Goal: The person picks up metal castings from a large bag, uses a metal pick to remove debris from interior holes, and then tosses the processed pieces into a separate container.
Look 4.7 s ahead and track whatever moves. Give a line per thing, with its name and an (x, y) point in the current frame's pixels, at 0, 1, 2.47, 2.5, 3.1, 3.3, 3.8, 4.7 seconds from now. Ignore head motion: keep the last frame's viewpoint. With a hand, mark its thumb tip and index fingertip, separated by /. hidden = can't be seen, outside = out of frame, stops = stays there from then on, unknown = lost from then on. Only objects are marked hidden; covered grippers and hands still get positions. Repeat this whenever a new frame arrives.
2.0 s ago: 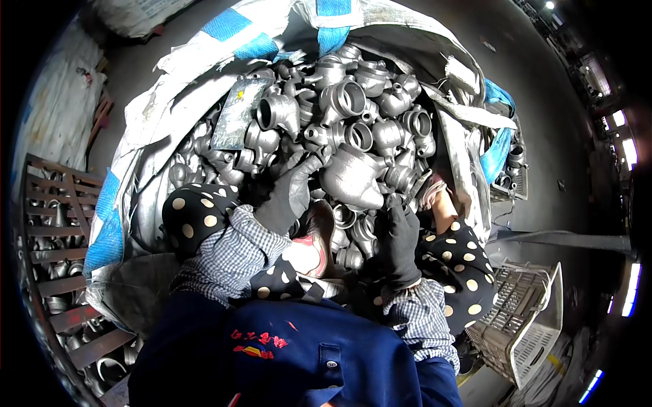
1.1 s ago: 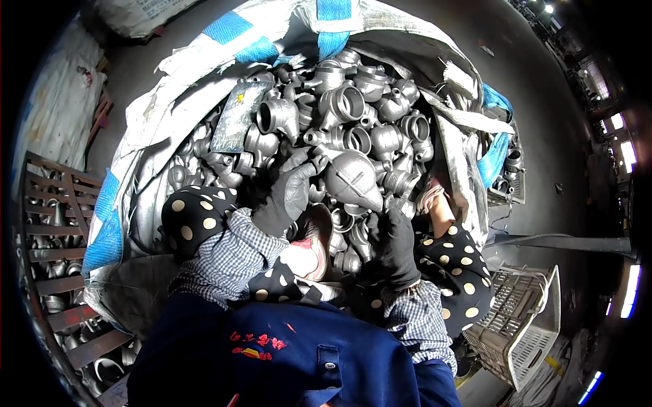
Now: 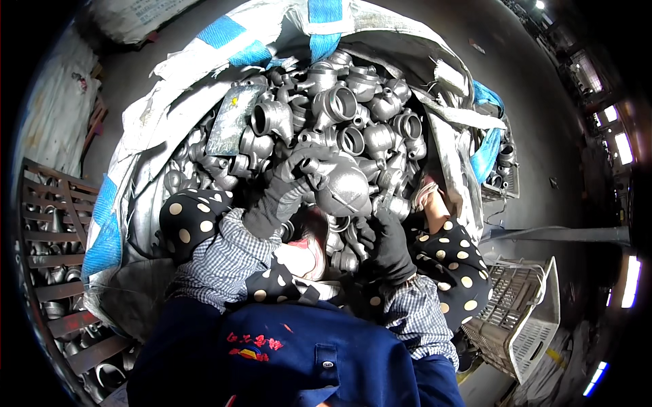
gray metal casting with spouts: (342, 187) (334, 223) (473, 356) (467, 359) hidden hidden hidden hidden
gray metal casting with spouts: (272, 118) (272, 118) (272, 118) (272, 118) (272, 118) (272, 118) (279, 121) (354, 188)
thin flat metal pick: (388, 200) (403, 208) (472, 387) (466, 389) (498, 309) (468, 283) (385, 217) (392, 216)
left hand: (324, 177)/(324, 153) (333, 199)/(336, 188) (322, 182)/(335, 180) (324, 183)/(337, 182) (306, 172)/(310, 161) (281, 135)/(275, 124) (279, 119)/(279, 114) (314, 175)/(319, 172)
right hand: (378, 206)/(362, 216) (364, 202)/(358, 188) (463, 380)/(456, 374) (458, 384)/(452, 379) (481, 316)/(471, 296) (415, 253)/(411, 228) (369, 240)/(366, 215) (373, 219)/(363, 223)

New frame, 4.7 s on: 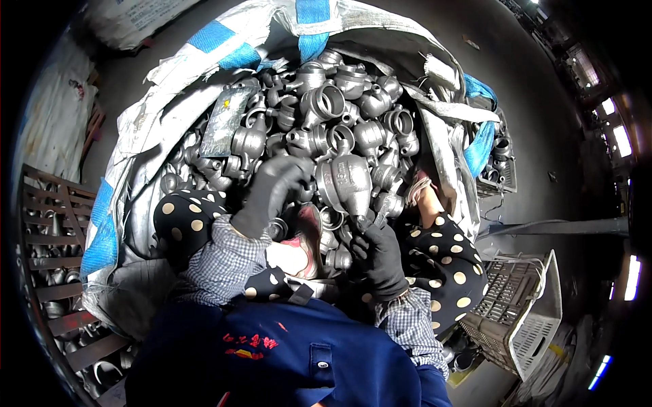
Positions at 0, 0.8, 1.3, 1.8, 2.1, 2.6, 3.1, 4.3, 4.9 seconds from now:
gray metal casting with spouts: (344, 183) (336, 187) (336, 188) (339, 196) (340, 205) (331, 213) (319, 195) stops
thin flat metal pick: (383, 210) (385, 205) (385, 206) (391, 210) (395, 205) (388, 189) (337, 209) stops
left hand: (304, 170)/(310, 168) (301, 168)/(314, 147) (314, 173)/(322, 153) (286, 171)/(310, 159) (298, 195)/(335, 182) (307, 193)/(345, 185) (292, 186)/(316, 181) (296, 189)/(311, 179) (289, 191)/(306, 182)
right hand: (364, 213)/(354, 218) (352, 224)/(361, 200) (354, 223)/(353, 203) (363, 239)/(353, 207) (369, 235)/(358, 209) (379, 210)/(379, 191) (357, 239)/(355, 214) (368, 246)/(360, 216) (367, 247)/(356, 214)

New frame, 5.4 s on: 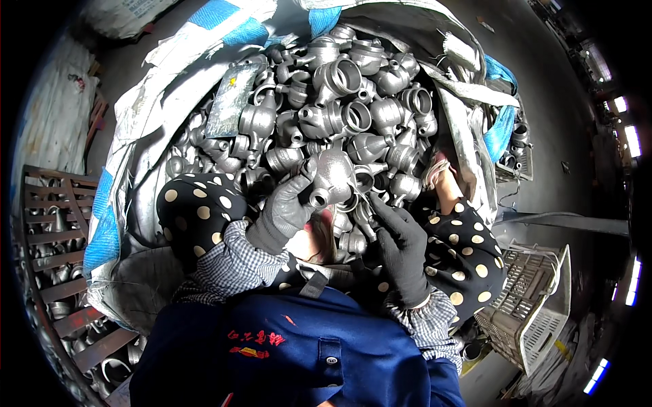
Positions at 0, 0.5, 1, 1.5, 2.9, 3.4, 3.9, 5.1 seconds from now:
gray metal casting with spouts: (333, 176) (334, 179) (339, 184) (340, 185) (342, 194) (348, 188) (349, 188) (324, 202)
thin flat metal pick: (359, 192) (367, 188) (343, 214) (338, 213) (404, 198) (415, 192) (412, 191) (382, 190)
left hand: (298, 171)/(322, 162) (308, 167)/(329, 164) (313, 174)/(323, 164) (316, 165)/(327, 165) (320, 151)/(370, 176) (316, 176)/(318, 147) (319, 174)/(321, 146) (303, 167)/(311, 159)
right hand: (385, 229)/(377, 197) (369, 224)/(373, 194) (359, 228)/(350, 189) (347, 232)/(343, 206) (393, 194)/(380, 196) (394, 197)/(386, 199) (396, 199)/(381, 198) (363, 202)/(355, 209)

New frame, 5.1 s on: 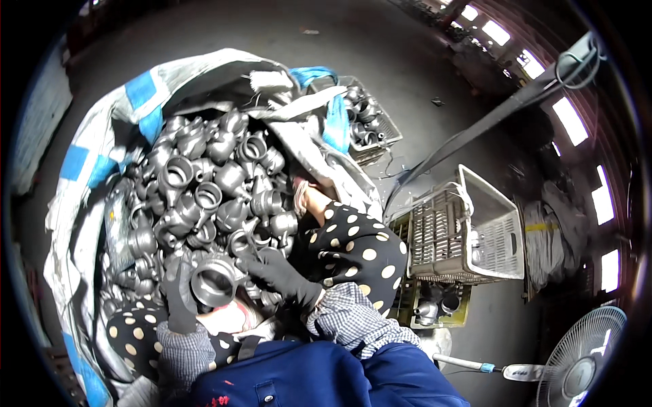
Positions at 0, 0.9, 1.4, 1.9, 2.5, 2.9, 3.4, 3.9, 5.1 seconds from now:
gray metal casting with spouts: (215, 281) (282, 241) (278, 236) (41, 291) hidden hidden hidden hidden hidden
gray metal casting with spouts: (174, 175) (174, 175) (174, 175) (174, 175) (174, 175) (174, 175) (179, 174) (198, 244) (215, 242)
thin flat metal pick: (251, 245) hidden hidden hidden hidden (252, 246) (238, 239) (246, 214) (259, 221)
left hand: (185, 263)/(189, 253) (178, 255)/(187, 245) (231, 260)/(250, 235) (40, 304)/(37, 275) unknown
right hand: (240, 265)/(242, 272) (322, 226)/(316, 219) (323, 236)/(314, 220) (187, 237)/(182, 222) (209, 254)/(203, 244) (250, 270)/(245, 261) (237, 254)/(229, 253) (247, 244)/(237, 228) (249, 245)/(240, 243)

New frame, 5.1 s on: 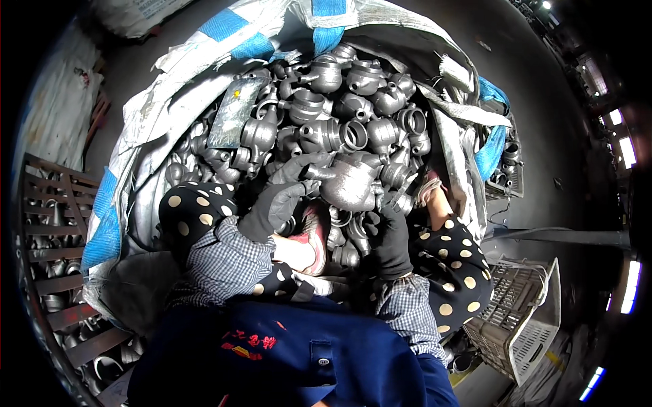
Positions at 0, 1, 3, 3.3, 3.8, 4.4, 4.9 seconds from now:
gray metal casting with spouts: (348, 182) (339, 180) (305, 182) (64, 174) hidden hidden hidden
gray metal casting with spouts: (333, 136) (333, 136) (333, 136) (333, 136) (333, 136) (334, 138) (324, 150)
thin flat metal pick: (401, 190) (393, 193) hidden hidden hidden (369, 200) (385, 185)
left hand: (310, 189)/(324, 156) (300, 167)/(309, 151) (267, 167)/(297, 148) (55, 183)/(70, 147) unknown
right hand: (377, 205)/(371, 198) (382, 198)/(366, 190) (352, 215)/(339, 223) (356, 214)/(345, 208) (340, 222)/(329, 212) (356, 209)/(343, 209) (365, 196)/(351, 193)

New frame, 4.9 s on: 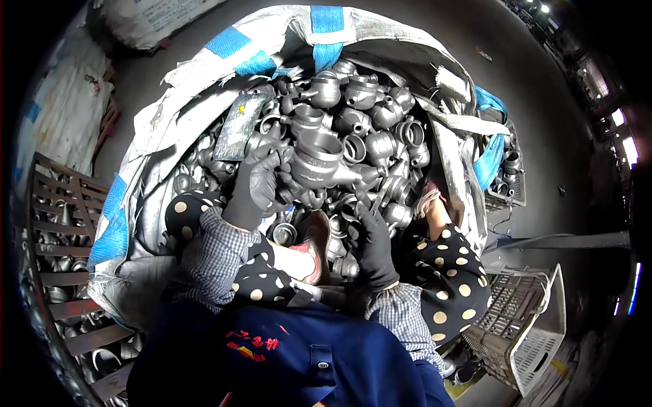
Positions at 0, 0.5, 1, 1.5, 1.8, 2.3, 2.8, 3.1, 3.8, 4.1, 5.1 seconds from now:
gray metal casting with spouts: (322, 163) (328, 191) (330, 194) (315, 194) (307, 194) (312, 200) (312, 202) (313, 203) (314, 205) stops
thin flat metal pick: (380, 195) (388, 206) (382, 206) (361, 202) (354, 205) (327, 210) (325, 211) (324, 216) (333, 225) (336, 215) (331, 224)
left hand: (283, 153)/(285, 144) (297, 171)/(303, 168) (295, 177)/(303, 167) (291, 172)/(302, 158) (283, 169)/(295, 156) (287, 170)/(294, 162) (294, 169)/(299, 165) (291, 171)/(295, 167) (294, 177)/(299, 167) (292, 174)/(297, 169) (298, 176)/(298, 173)
right hand: (360, 206)/(347, 203) (364, 218)/(353, 214) (362, 215)/(352, 214) (351, 222)/(349, 207) (357, 226)/(356, 209) (343, 239)/(342, 214) (342, 242)/(336, 213) (343, 245)/(332, 214) (350, 240)/(345, 227) (356, 244)/(350, 220) (350, 243)/(346, 225)

